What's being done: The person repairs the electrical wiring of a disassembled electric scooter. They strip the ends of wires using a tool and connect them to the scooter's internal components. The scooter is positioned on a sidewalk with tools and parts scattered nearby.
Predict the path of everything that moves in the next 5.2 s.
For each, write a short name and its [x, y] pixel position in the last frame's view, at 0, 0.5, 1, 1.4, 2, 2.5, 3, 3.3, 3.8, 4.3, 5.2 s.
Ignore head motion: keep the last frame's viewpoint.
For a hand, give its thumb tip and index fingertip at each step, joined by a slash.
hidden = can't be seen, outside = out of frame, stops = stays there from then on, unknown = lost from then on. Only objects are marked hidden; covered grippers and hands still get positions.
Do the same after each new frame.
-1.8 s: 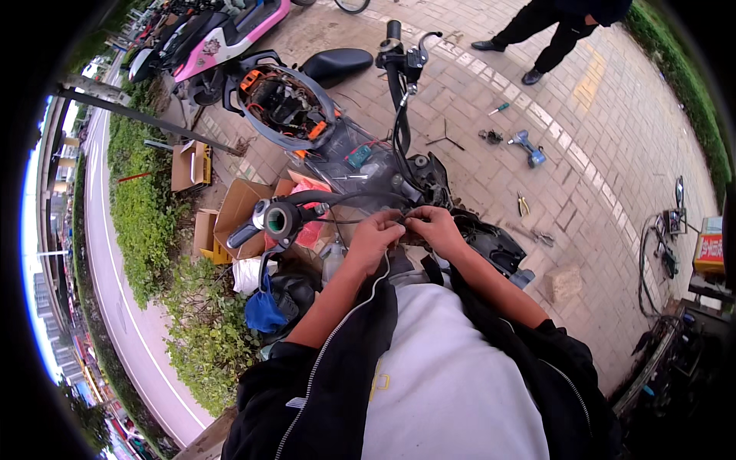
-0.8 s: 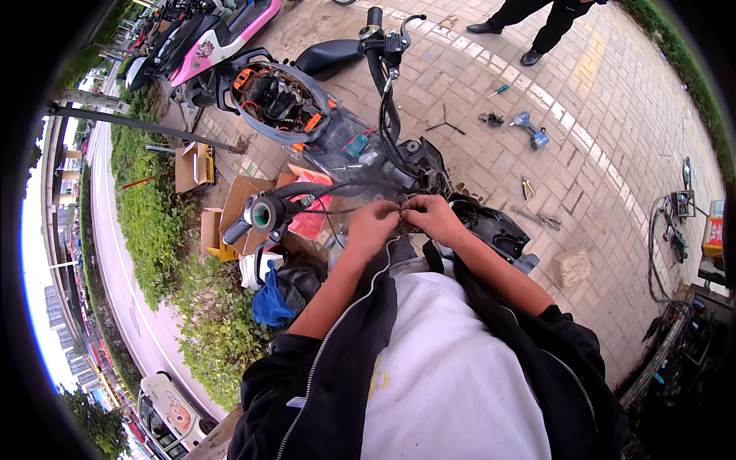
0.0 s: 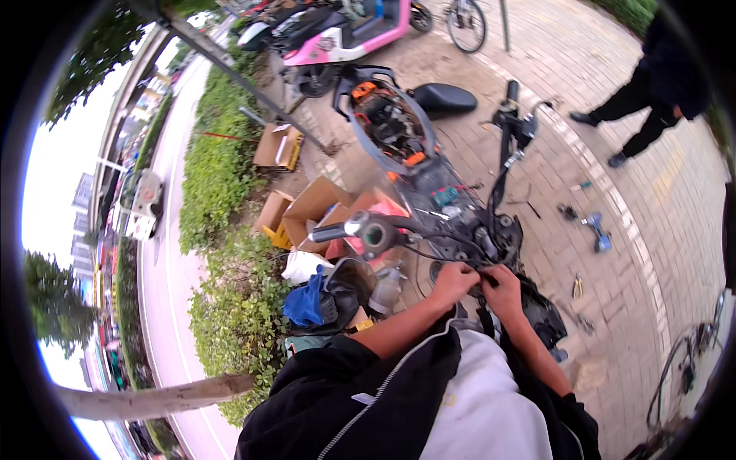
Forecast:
scooter wire bundle: [480, 275] [485, 272] [484, 281] [487, 281] [490, 284] [489, 287] [486, 288] [481, 283] [483, 287] [490, 293] [506, 293]
left hand: [473, 277]/[473, 277] [481, 281]/[475, 275] [480, 279]/[481, 280] [482, 281]/[485, 282] [487, 284]/[488, 286] [486, 285]/[488, 287] [481, 293]/[485, 286] [479, 289]/[485, 282] [477, 290]/[483, 287] [482, 293]/[489, 292] [498, 294]/[504, 288]
right hand: [484, 278]/[483, 272] [488, 277]/[488, 274] [490, 287]/[489, 284] [495, 283]/[489, 282] [493, 289]/[493, 286] [493, 288]/[491, 289] [488, 290]/[483, 293] [487, 288]/[483, 289] [488, 288]/[484, 292] [493, 299]/[498, 295] [510, 289]/[508, 292]

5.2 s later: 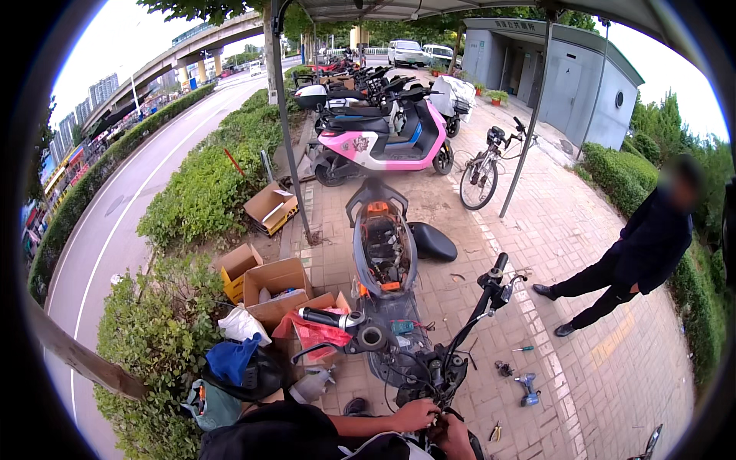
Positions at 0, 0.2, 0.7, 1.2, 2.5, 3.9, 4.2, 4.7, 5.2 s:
scooter wire bundle: [440, 415] [435, 413] [433, 414] [429, 411] [433, 409] [430, 408] [428, 407] [423, 406] [420, 403]
left hand: [434, 414]/[439, 411] [430, 412]/[435, 410] [430, 414]/[435, 413] [422, 412]/[426, 410] [427, 410]/[430, 407] [424, 408]/[428, 406] [422, 408]/[426, 407] [419, 406]/[420, 405] [418, 402]/[415, 402]
right hand: [444, 414]/[442, 415] [438, 417]/[442, 413] [438, 415]/[439, 417] [431, 417]/[435, 417] [433, 415]/[439, 412] [434, 410]/[432, 412] [429, 412]/[433, 410] [428, 405]/[423, 411] [423, 401]/[416, 403]

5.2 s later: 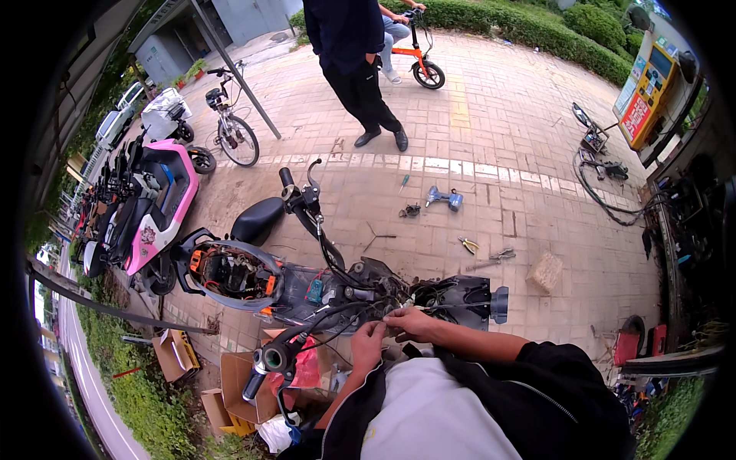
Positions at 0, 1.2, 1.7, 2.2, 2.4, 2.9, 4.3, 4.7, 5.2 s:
black electrical tape roll: [275, 358] [275, 358] [275, 358] [275, 358] [275, 358] [276, 357] [386, 301] [395, 308] [391, 312]
left hand: [382, 324]/[382, 324] [374, 324]/[381, 326] [382, 321]/[382, 325] [378, 318]/[381, 320] [380, 320]/[385, 322] [378, 315]/[383, 320] [376, 312]/[374, 304] [385, 314]/[383, 307] [387, 319]/[385, 315]
right hand: [384, 318]/[384, 324] [384, 320]/[384, 325] [385, 314]/[383, 324] [381, 311]/[380, 320] [382, 305]/[386, 310] [305, 369]/[286, 352] [398, 302]/[390, 302] [399, 304]/[398, 305] [400, 322]/[396, 310]

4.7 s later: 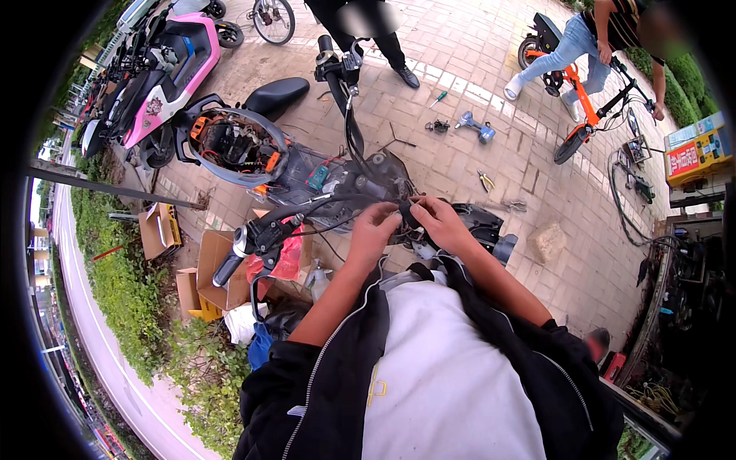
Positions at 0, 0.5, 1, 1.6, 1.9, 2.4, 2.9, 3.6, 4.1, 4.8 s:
black electrical tape roll: [409, 214] [402, 218] [398, 221] [406, 218] [397, 217] [401, 216] [403, 219] [401, 223] stops
scooter wire bundle: [399, 215] [395, 218] [389, 221] [397, 214] [384, 214] [391, 213] [394, 216] [393, 221] stops
left hand: [396, 218]/[396, 209] [395, 225]/[393, 220] [389, 227]/[387, 223] [397, 225]/[392, 220] [387, 226]/[383, 223] [391, 221]/[388, 218] [395, 226]/[391, 222] stops
right hand: [415, 211]/[412, 213] [408, 232]/[406, 218] [406, 235]/[401, 221] [411, 227]/[405, 216] [403, 225]/[397, 216] [406, 226]/[399, 213] [408, 230]/[404, 218] stops

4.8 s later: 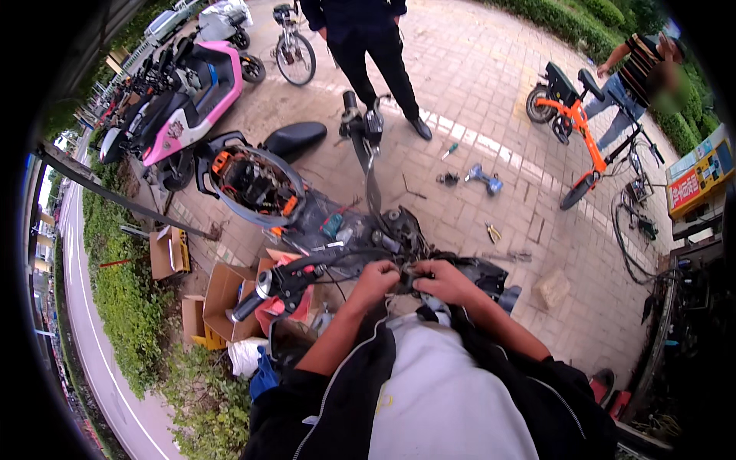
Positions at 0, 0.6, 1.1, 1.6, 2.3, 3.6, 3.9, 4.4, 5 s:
black electrical tape roll: [409, 277] [415, 274] [416, 281] [414, 274] [414, 272] [404, 292] [407, 294] stops
scooter wire bundle: [400, 274] [404, 275] [405, 279] [404, 276] [391, 286] [395, 295] stops
left hand: [397, 277]/[399, 277] [403, 279]/[401, 275] [400, 279]/[404, 278] [403, 279]/[399, 276] [387, 285]/[385, 277] [393, 297]/[395, 292] [395, 299]/[398, 295] [395, 295]/[398, 301] [391, 297]/[394, 300]
right hand: [418, 286]/[412, 276] [420, 288]/[416, 275] [425, 284]/[417, 280] [419, 285]/[416, 273] [421, 272]/[416, 270] [409, 295]/[411, 292] stops

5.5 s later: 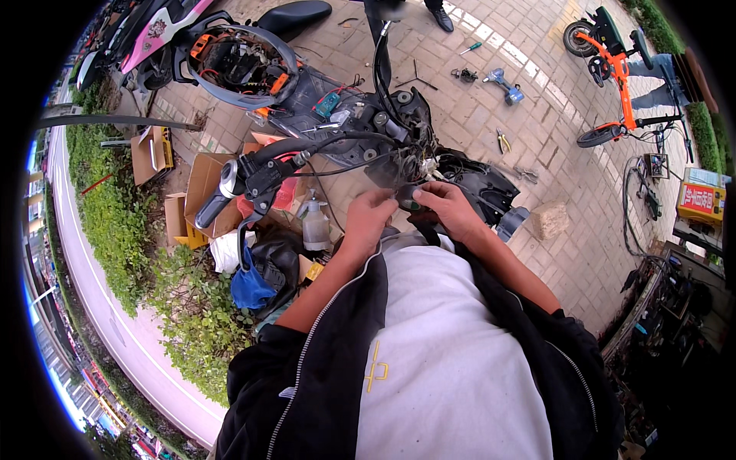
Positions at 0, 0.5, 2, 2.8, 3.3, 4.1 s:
black electrical tape roll: [409, 198] [409, 199] [415, 197] [416, 198] [420, 201] [431, 196]
scooter wire bundle: [396, 199] [396, 198] [402, 197] [405, 197] [410, 201] [420, 190]
left hand: [395, 203]/[396, 195] [393, 203]/[395, 192] [400, 196]/[399, 198] [404, 193]/[402, 199] [410, 201]/[412, 199] [421, 195]/[419, 200]
right hand: [417, 192]/[411, 194] [418, 195]/[412, 197] [424, 204]/[419, 195] [426, 205]/[420, 194] [429, 204]/[420, 196] [431, 192]/[432, 197]

